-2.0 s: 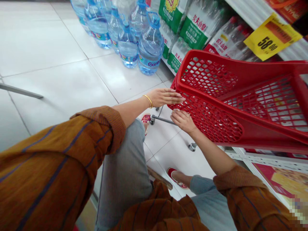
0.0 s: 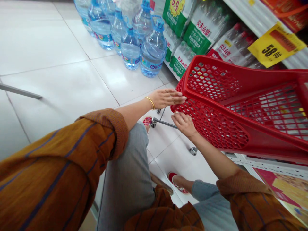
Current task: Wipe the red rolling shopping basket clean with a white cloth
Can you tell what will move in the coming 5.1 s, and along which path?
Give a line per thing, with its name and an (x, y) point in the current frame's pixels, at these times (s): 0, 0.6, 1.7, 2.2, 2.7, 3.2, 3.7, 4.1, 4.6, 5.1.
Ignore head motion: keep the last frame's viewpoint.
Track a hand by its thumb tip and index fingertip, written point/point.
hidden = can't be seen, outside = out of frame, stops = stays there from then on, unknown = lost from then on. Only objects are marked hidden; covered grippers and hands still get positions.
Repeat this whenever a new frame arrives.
red rolling shopping basket: (243, 106) (247, 108) (284, 116) (302, 126) outside (307, 131) (295, 131) (292, 129) (290, 126) (289, 124)
small white cloth: (192, 112) (192, 104) (199, 102) (213, 114) (221, 120) (215, 119) (244, 130) (240, 129) (224, 122) (251, 132)
left hand: (172, 104)/(182, 103) (180, 102)/(193, 101) (188, 113)/(198, 97) (192, 122)/(198, 104) (202, 122)/(208, 109) (207, 127)/(211, 112) (205, 126)/(211, 113) (208, 126)/(215, 115) (207, 124)/(212, 114) (206, 124)/(213, 114)
right hand: (176, 120)/(171, 117) (191, 111)/(186, 106) (202, 104)/(199, 95) (216, 119)/(213, 111) (225, 124)/(219, 115) (219, 124)/(215, 114) (243, 134)/(241, 126) (241, 132)/(236, 123) (227, 127)/(224, 118) (251, 136)/(247, 128)

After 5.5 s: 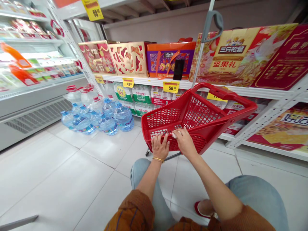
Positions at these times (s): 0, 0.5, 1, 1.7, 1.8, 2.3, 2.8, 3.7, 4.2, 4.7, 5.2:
red rolling shopping basket: (190, 119) (190, 120) (190, 120) (191, 121) (192, 121) (189, 123) (188, 122) (187, 122) stops
small white cloth: (174, 135) (170, 135) (183, 132) (183, 133) (183, 134) (179, 138) (187, 136) (180, 138) (188, 136) (194, 133) (188, 132)
left hand: (167, 142)/(166, 135) (166, 142)/(165, 135) (165, 141)/(165, 134) (176, 142)/(175, 132) (179, 143)/(179, 133) (176, 146)/(177, 136) (176, 145)/(178, 135) (178, 144)/(178, 136) (179, 145)/(178, 134) (178, 144)/(177, 134) (184, 136)/(184, 128)
right hand: (176, 135)/(172, 132) (173, 137)/(169, 133) (186, 132)/(181, 130) (183, 133)/(182, 132) (184, 135)/(182, 133) (181, 139)/(177, 135) (189, 136)/(186, 134) (182, 140)/(177, 135) (190, 136)/(186, 134) (196, 133)/(193, 131) (189, 132)/(187, 131)

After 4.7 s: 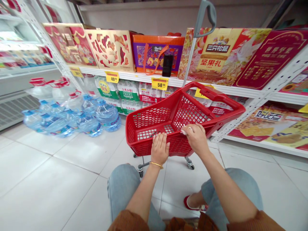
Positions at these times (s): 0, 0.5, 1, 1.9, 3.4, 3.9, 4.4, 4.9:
red rolling shopping basket: (176, 120) (174, 121) (173, 121) (172, 121) (168, 122) (163, 123) (162, 123) (159, 123)
small white cloth: (184, 131) (177, 131) (179, 132) (187, 131) (191, 131) (187, 132) (194, 131) (207, 130)
left hand: (167, 143)/(166, 133) (173, 135)/(174, 126) (176, 136)/(177, 128) (174, 134)/(176, 131) (172, 134)/(173, 132) (184, 135)/(186, 133) (182, 134)/(184, 131) (181, 132)/(180, 132)
right hand: (185, 131)/(182, 129) (178, 131)/(176, 129) (182, 132)/(179, 130) (188, 132)/(185, 130) (192, 131)/(190, 129) (187, 131)/(187, 128) (193, 131)/(194, 129) (205, 130)/(206, 127)

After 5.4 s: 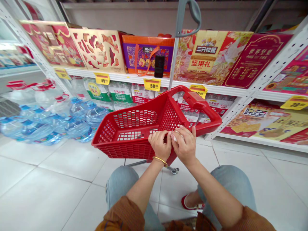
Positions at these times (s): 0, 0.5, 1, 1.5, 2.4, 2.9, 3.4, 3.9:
red rolling shopping basket: (151, 125) (150, 125) (149, 125) (148, 125) (144, 128) stops
small white cloth: (174, 137) (185, 134) (196, 132) (196, 132) (195, 137) (201, 136) (188, 137) (200, 136)
left hand: (170, 132)/(169, 135) (170, 133)/(168, 135) (166, 133)/(165, 136) (183, 139)/(185, 127) (181, 137)/(183, 131) (181, 137)/(183, 132) stops
right hand: (173, 136)/(173, 134) (183, 134)/(183, 131) (195, 130)/(196, 128) (194, 130)/(194, 127) (193, 134)/(194, 131) (201, 132)/(202, 127) (184, 139)/(183, 136) (198, 134)/(199, 132)

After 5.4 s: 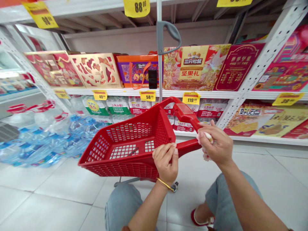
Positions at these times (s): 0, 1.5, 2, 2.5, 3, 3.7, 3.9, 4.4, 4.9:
red rolling shopping basket: (140, 141) (155, 148) (160, 147) (159, 145) (156, 147) (157, 150) (157, 150) (157, 149) (162, 148)
small white cloth: (206, 140) (208, 164) (203, 169) (214, 163) (212, 145) (207, 175) (210, 173) (213, 155) (207, 139)
left hand: (175, 151)/(177, 146) (169, 156)/(170, 157) (193, 161)/(197, 162) (194, 158)/(197, 161) (194, 158)/(197, 161) (193, 161)/(197, 164) (194, 162)/(197, 166) (190, 162)/(195, 164) (184, 164)/(189, 166)
right hand: (200, 135)/(198, 135) (203, 159)/(201, 157) (197, 166)/(197, 164) (208, 157)/(207, 157) (213, 140)/(207, 139) (198, 168)/(200, 168) (201, 167)/(203, 167) (208, 149)/(205, 150) (201, 138)/(200, 131)

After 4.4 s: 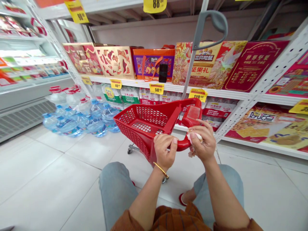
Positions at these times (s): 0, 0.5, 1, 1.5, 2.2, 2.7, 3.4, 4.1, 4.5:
red rolling shopping basket: (153, 127) (157, 127) (161, 126) (162, 127) (162, 124) (160, 125) (160, 126) (157, 125) (155, 125)
small white cloth: (195, 138) (194, 126) (184, 131) (181, 135) (180, 140) (185, 136) (182, 134) (181, 131) (180, 129)
left hand: (175, 139)/(179, 143) (170, 139)/(175, 143) (158, 139)/(165, 142) (172, 143)/(175, 141) (172, 145)/(175, 142) (174, 146)/(175, 141) (171, 145)/(174, 141) (167, 148)/(169, 139) (164, 145)/(166, 138)
right hand: (192, 134)/(189, 134) (189, 125)/(190, 120) (184, 137)/(180, 134) (182, 143)/(175, 137) (176, 149)/(170, 139) (181, 139)/(179, 137) (181, 137)/(177, 132) (180, 134)/(177, 131) (181, 130)/(178, 126)

